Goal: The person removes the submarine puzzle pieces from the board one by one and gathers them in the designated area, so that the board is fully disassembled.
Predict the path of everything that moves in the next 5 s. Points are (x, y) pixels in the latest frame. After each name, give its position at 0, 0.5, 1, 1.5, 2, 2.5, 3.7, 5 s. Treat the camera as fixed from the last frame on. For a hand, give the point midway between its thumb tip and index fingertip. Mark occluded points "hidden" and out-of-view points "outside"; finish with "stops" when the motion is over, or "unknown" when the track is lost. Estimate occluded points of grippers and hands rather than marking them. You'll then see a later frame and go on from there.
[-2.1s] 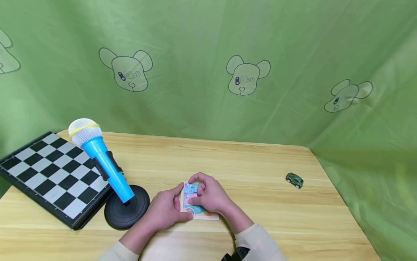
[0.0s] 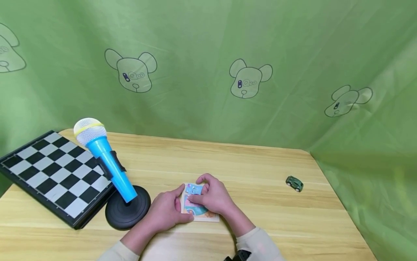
blue corner puzzle piece with purple markings: (191, 189) (191, 189) (198, 188) (216, 188) (226, 191) stops
right hand: (203, 191) (204, 190) (210, 188) (229, 188) (239, 191) (235, 191) (203, 195) (203, 195)

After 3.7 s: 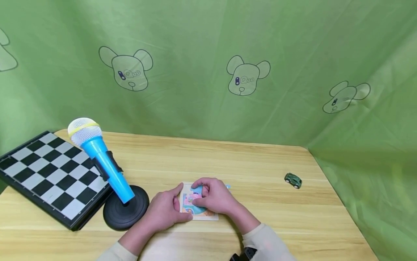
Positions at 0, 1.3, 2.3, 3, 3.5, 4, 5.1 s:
light blue edge puzzle piece: (197, 190) (197, 190) (203, 189) (232, 187) (239, 190) stops
right hand: (202, 194) (202, 194) (215, 190) (243, 189) (251, 191) (248, 190) (214, 197)

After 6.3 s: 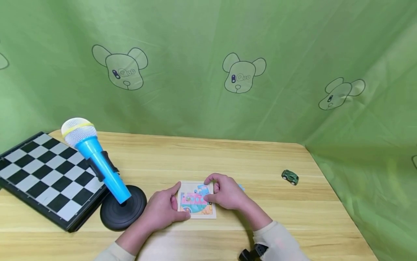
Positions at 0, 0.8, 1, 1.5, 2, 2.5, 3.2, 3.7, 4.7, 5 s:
blue corner puzzle piece with pale patch: (203, 189) (207, 190) (218, 188) (237, 186) (249, 188) stops
right hand: (215, 190) (218, 191) (226, 189) (246, 187) (258, 188) (261, 190) (238, 187) (214, 191) (199, 197) (199, 198)

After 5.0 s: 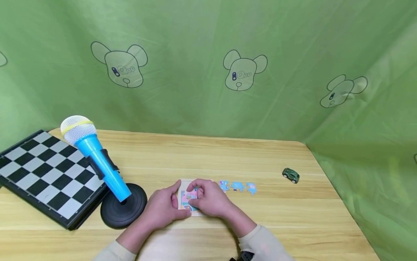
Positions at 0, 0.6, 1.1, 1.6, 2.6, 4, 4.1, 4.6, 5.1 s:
pink and blue submarine nose puzzle piece: (187, 196) (188, 196) (190, 197) (203, 195) (227, 200) hidden hidden hidden hidden
right hand: (199, 196) (199, 197) (199, 198) (214, 195) (237, 200) (206, 197) stops

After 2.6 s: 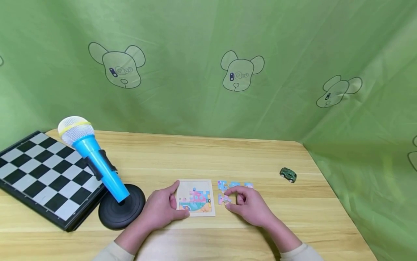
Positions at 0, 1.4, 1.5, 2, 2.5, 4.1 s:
pink submarine body puzzle piece: (195, 196) (196, 196) (196, 196) (196, 196) (195, 195) (230, 197)
right hand: (235, 200) (204, 197) (204, 197) (204, 197) (203, 198) (239, 198)

